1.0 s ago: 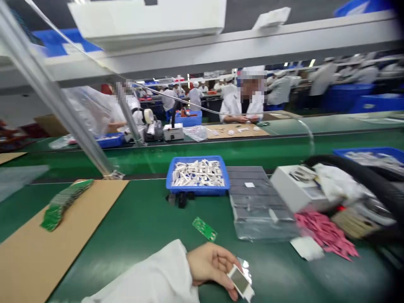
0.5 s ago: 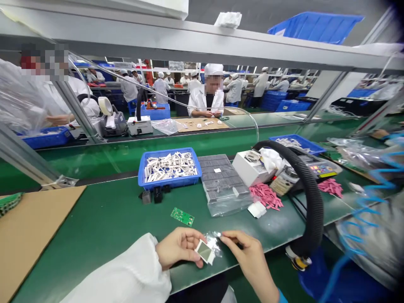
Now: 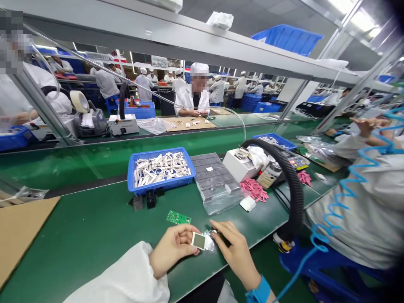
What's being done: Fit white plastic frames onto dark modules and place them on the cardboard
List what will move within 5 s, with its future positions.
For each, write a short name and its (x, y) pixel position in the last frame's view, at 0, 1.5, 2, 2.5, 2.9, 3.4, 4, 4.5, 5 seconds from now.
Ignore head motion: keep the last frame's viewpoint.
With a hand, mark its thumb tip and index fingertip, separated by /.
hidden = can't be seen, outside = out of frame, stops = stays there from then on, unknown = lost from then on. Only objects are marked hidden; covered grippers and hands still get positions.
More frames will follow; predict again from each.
white-framed display module: (199, 242) (43, 234) (21, 224) (17, 232) stops
dark module with protective film: hidden hidden hidden (135, 204) (135, 217) (132, 229) (133, 227) stops
dark glass module: hidden hidden hidden (213, 248) (212, 246) (210, 244) (209, 249) (200, 236) (198, 239)
left hand: (202, 251)/(200, 235) (30, 243)/(31, 240) (27, 228)/(31, 220) (135, 206)/(136, 197) (133, 217)/(135, 213) (131, 231)/(142, 215) (165, 224)/(163, 220) (199, 236)/(198, 230) (198, 236)/(194, 234)

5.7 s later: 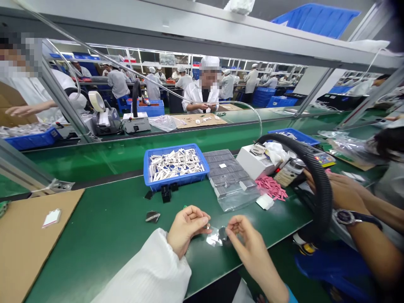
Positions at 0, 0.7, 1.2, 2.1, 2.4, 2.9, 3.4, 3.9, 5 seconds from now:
dark glass module: (207, 225) (220, 234) (221, 235) (212, 220) (211, 223) (218, 227) (216, 229) (224, 230) (227, 235)
white plastic frame: hidden hidden hidden hidden hidden hidden hidden (191, 190) (219, 235)
clear protective film: hidden hidden hidden (222, 237) (232, 231) hidden hidden hidden hidden
left hand: (209, 218)/(202, 218) (214, 233)/(219, 233) (221, 242)/(222, 229) (213, 223)/(213, 215) (212, 221)/(210, 213) (211, 218)/(209, 213) (166, 168)/(167, 168) (193, 195)/(191, 185) (218, 227)/(225, 227)
right hand: (228, 228)/(229, 225) (219, 242)/(218, 223) (227, 232)/(230, 230) (231, 234)/(233, 234) (229, 231)/(230, 224) (216, 232)/(217, 219) (213, 231)/(214, 221) (219, 234)/(221, 221) (226, 241)/(219, 223)

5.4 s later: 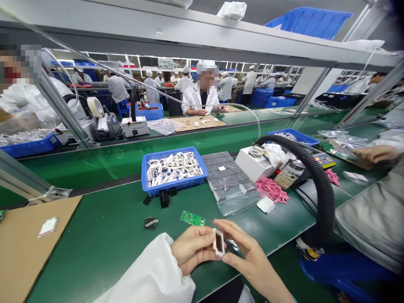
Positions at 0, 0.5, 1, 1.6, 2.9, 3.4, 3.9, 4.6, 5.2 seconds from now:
dark glass module: (219, 243) (217, 236) (218, 236) (218, 236) (216, 249) (201, 246) (185, 241) (179, 291) hidden
white plastic frame: (219, 243) (217, 237) (218, 237) (218, 237) (216, 251) (201, 247) (185, 243) (179, 294) (141, 298)
white backing plate: hidden (266, 204) (267, 203) (268, 205) (221, 247) (212, 241) (201, 234) (186, 286) (141, 297)
left hand: (217, 233)/(227, 236) (216, 228)/(222, 229) (218, 230)/(224, 229) (218, 229)/(225, 231) (220, 247)/(230, 247) unknown
right hand: (221, 254)/(215, 224) (265, 210)/(268, 202) (269, 209)/(267, 206) (268, 207)/(269, 208) (225, 255)/(232, 258) unknown

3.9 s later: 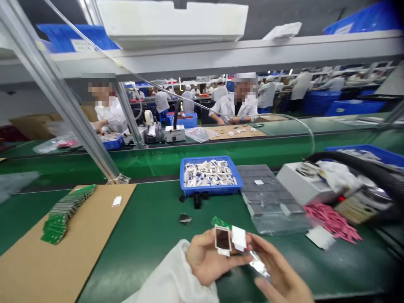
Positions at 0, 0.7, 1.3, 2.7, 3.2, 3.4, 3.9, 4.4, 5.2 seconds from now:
dark glass module: (222, 239) (218, 277) hidden hidden hidden hidden hidden hidden hidden
white plastic frame: (222, 241) (218, 279) (186, 271) hidden hidden (166, 263) outside (246, 244) (251, 250)
white backing plate: (239, 238) (224, 276) (186, 270) hidden hidden (166, 263) outside (246, 244) (251, 249)
left hand: (219, 232)/(242, 236) (215, 264)/(226, 276) (183, 260)/(195, 265) unknown

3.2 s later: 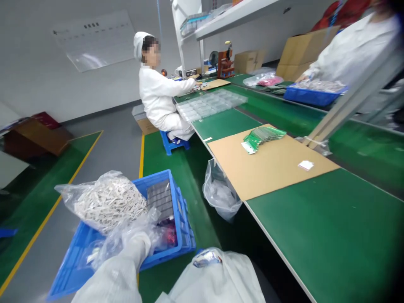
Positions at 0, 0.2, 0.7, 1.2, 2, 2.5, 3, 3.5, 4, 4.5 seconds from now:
clear plastic bag: (158, 200) (156, 230) hidden hidden hidden hidden hidden hidden hidden hidden

